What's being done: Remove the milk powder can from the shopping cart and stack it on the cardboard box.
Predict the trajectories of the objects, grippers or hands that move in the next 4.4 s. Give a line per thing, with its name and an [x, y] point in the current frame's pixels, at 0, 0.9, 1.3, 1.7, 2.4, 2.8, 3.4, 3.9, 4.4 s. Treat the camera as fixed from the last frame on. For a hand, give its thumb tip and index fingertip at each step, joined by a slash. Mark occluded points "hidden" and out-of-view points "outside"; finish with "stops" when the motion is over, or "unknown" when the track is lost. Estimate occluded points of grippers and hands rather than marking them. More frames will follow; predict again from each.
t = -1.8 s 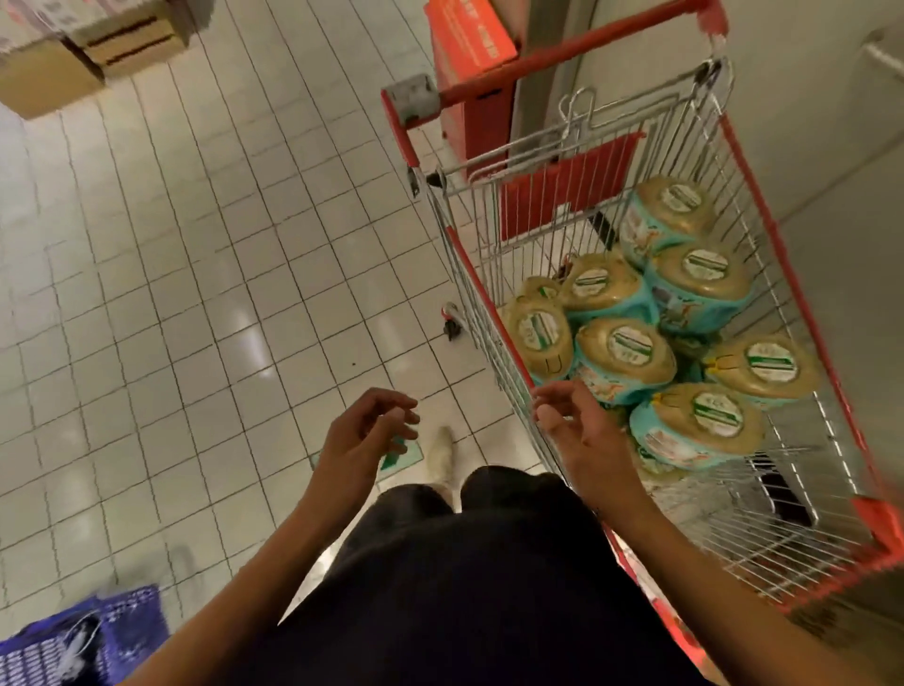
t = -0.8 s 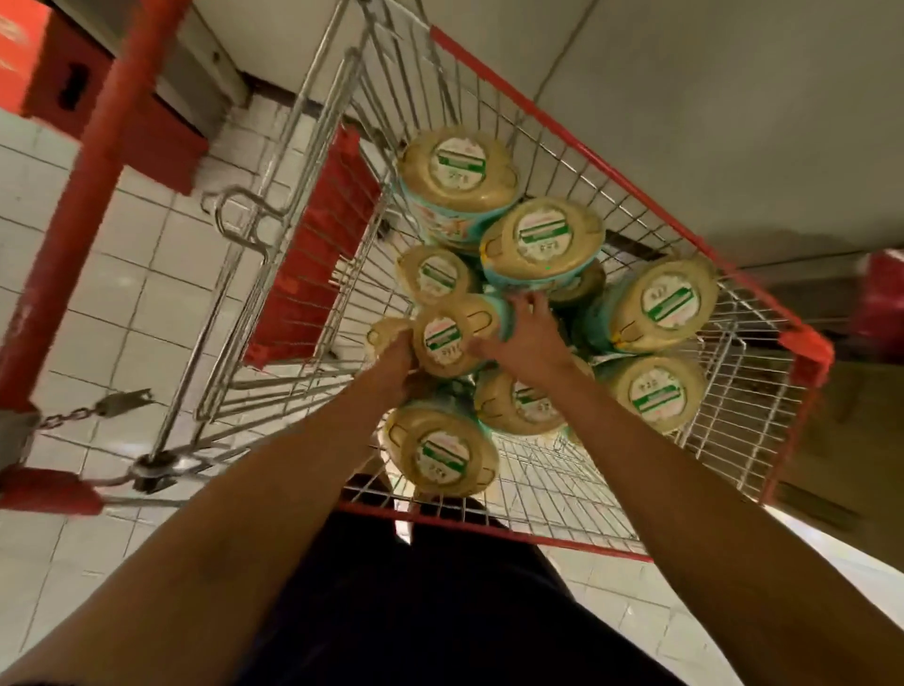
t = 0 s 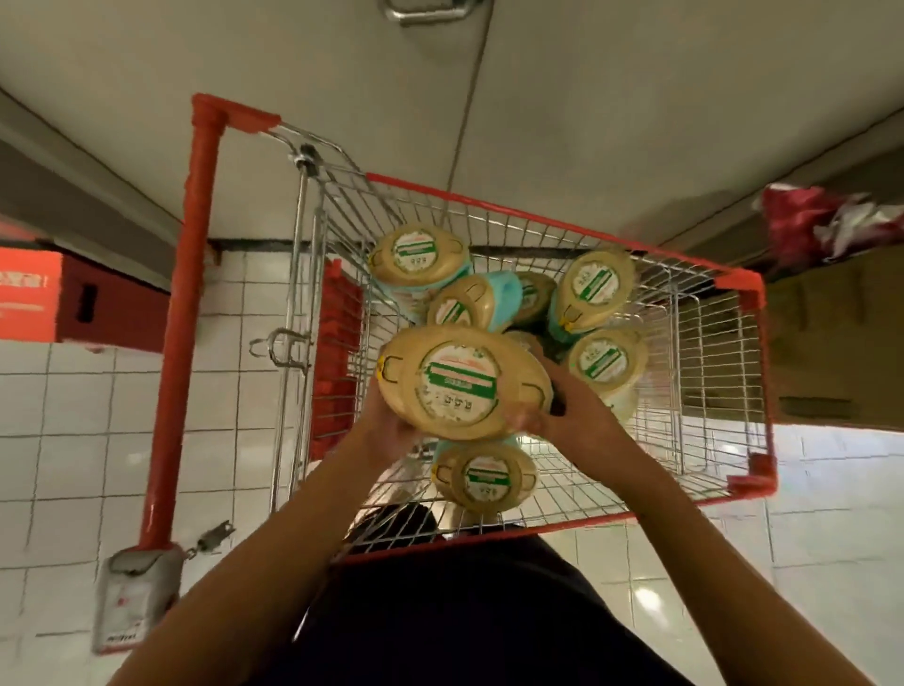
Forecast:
teal can with gold lid: [462, 382] outside outside outside outside outside outside outside hidden
left hand: [410, 354]/[450, 357] outside outside outside outside outside outside outside outside
right hand: [506, 410]/[502, 360] outside outside outside outside outside outside outside outside

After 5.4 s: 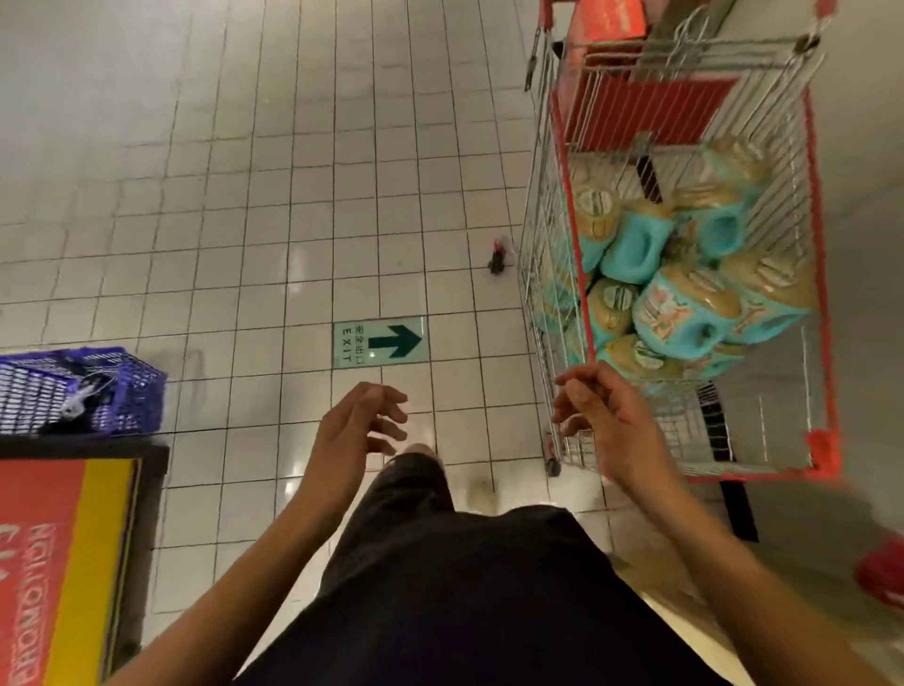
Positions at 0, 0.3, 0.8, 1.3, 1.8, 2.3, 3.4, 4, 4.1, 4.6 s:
teal can with gold lid: [638, 240] [638, 240] [638, 240] [638, 226] [646, 221] [680, 191] [586, 665] outside outside outside
left hand: [377, 392]/[403, 404] [394, 227]/[414, 244] [570, 79]/[577, 100] [644, 170]/[635, 182] [644, 166]/[643, 175] [702, 153]/[697, 175] [688, 636]/[619, 648] outside outside outside
right hand: [572, 386]/[558, 385] [559, 236]/[548, 238] [636, 181]/[627, 184] [647, 217]/[672, 228] [643, 207]/[662, 223] [661, 161]/[699, 181] [539, 649]/outside outside outside outside

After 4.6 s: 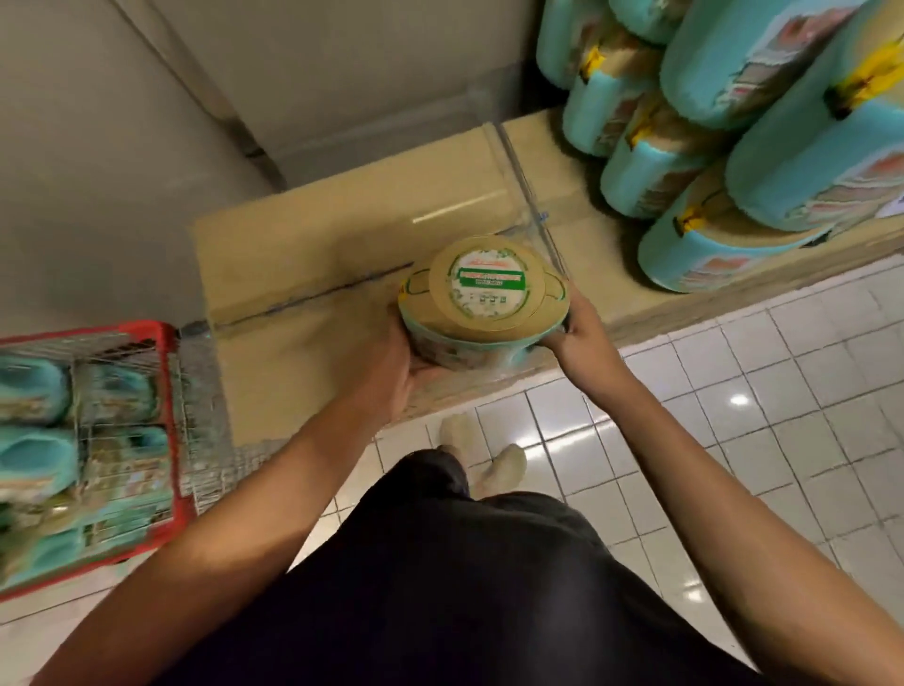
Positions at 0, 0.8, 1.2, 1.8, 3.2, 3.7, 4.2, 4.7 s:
teal can with gold lid: [483, 301] [501, 97] [489, 24] outside [502, 115] hidden hidden hidden
left hand: [402, 300]/[431, 304] [422, 164]/[462, 174] [419, 81]/[452, 107] [422, 55]/[440, 84] [346, 615]/[364, 591] outside outside outside
right hand: [524, 328]/[524, 285] [478, 199]/[528, 152] [474, 100]/[515, 88] [470, 60]/[514, 63] [506, 463]/[498, 472] outside outside outside

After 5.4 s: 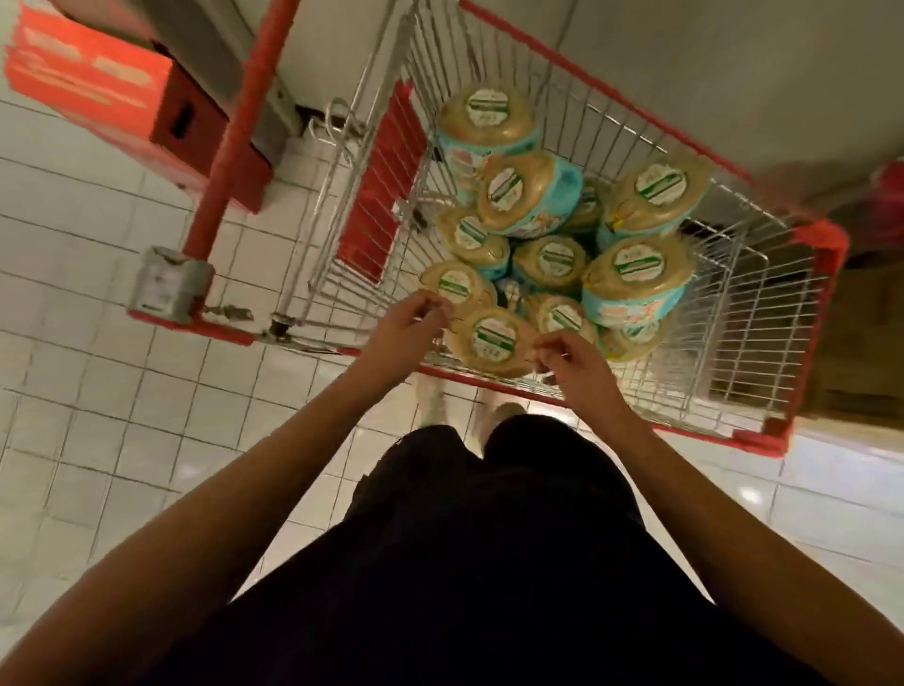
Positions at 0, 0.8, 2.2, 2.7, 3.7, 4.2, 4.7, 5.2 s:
teal can with gold lid: [492, 341] [492, 336] [809, 680] outside outside outside outside outside
left hand: [443, 315]/[452, 317] [470, 301]/[486, 316] [804, 571]/[796, 604] outside outside outside outside outside
right hand: [540, 354]/[534, 350] [523, 375]/[524, 341] outside outside outside outside outside outside

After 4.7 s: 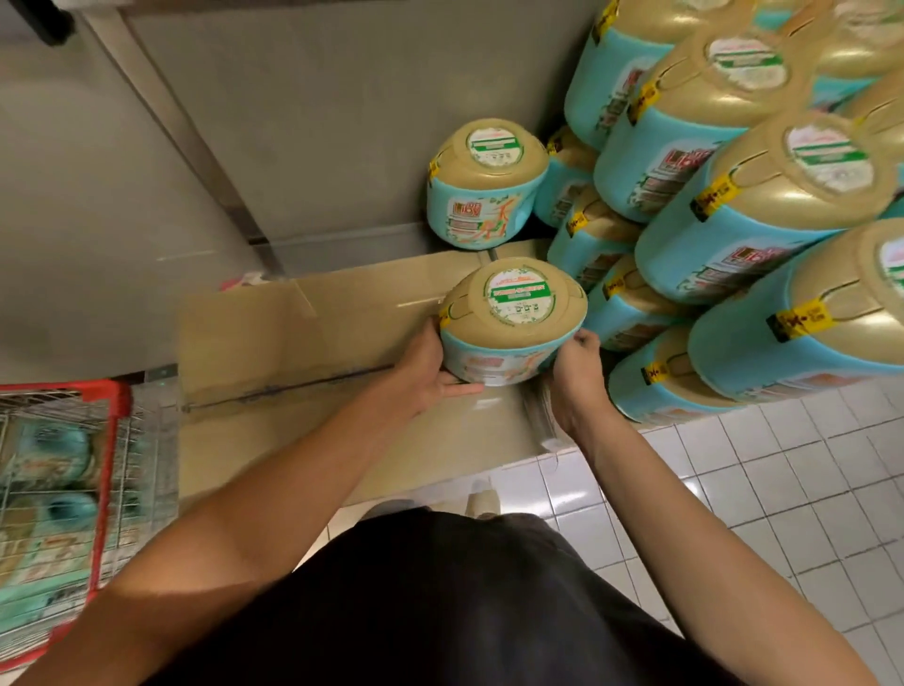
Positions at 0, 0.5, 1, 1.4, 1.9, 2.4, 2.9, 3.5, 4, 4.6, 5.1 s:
teal can with gold lid: [510, 320] [504, 259] [503, 243] [500, 244] [503, 243] [503, 243] [492, 247] [493, 247] [493, 247] [493, 247] hidden
left hand: [441, 310]/[473, 332] [437, 260]/[466, 275] [438, 242]/[470, 259] [432, 237]/[458, 253] [432, 231]/[459, 248] [437, 226]/[462, 242] [425, 226]/[441, 242] [410, 274]/[426, 289] [395, 463]/[425, 461] outside outside
right hand: [546, 331]/[556, 326] [529, 273]/[524, 270] [527, 263]/[524, 256] [523, 291]/[536, 280] [509, 305]/[530, 288] [510, 313]/[530, 294] [507, 322]/[530, 307] [503, 351]/[503, 342] [525, 449]/[515, 437] outside outside

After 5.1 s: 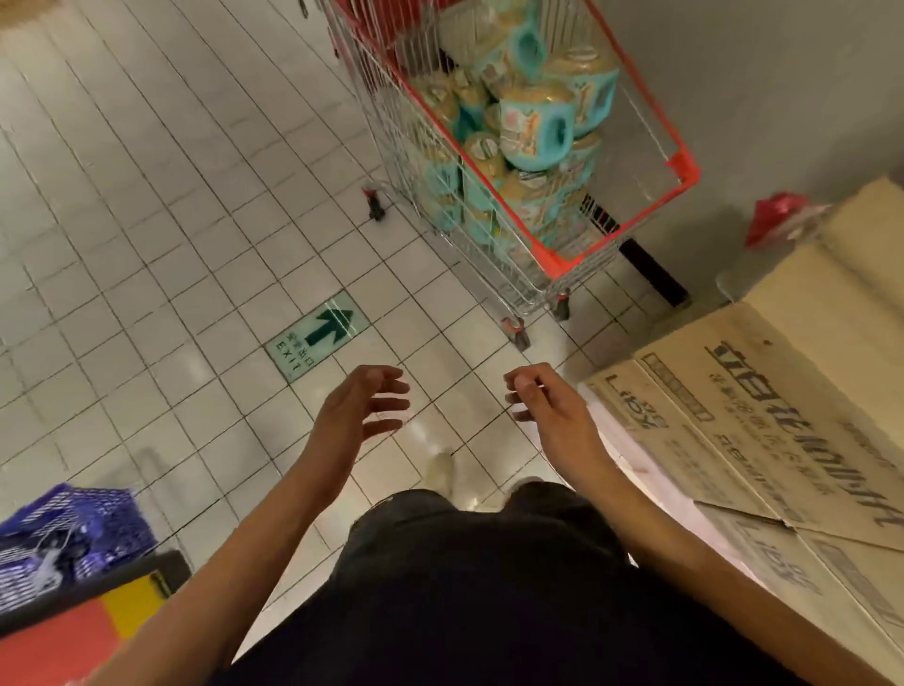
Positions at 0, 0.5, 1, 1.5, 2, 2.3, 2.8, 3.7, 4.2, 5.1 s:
teal can with gold lid: [537, 124] [537, 124] [537, 124] [537, 124] [539, 124] [540, 127] [547, 53] [516, 170] [555, 377] outside
left hand: [377, 368]/[402, 373] [349, 175]/[374, 182] [389, 14]/[406, 29] [477, 25]/[479, 38] [500, 123]/[501, 129] [511, 112]/[514, 138] [510, 45]/[527, 57] [536, 146]/[527, 171] [592, 318]/[573, 358] outside
right hand: [519, 378]/[507, 382] [482, 199]/[470, 208] [462, 33]/[454, 43] [519, 41]/[511, 52] [552, 140]/[570, 137] [556, 126]/[562, 124] [556, 56]/[566, 40] [515, 165]/[522, 152] [542, 403]/[560, 389] outside

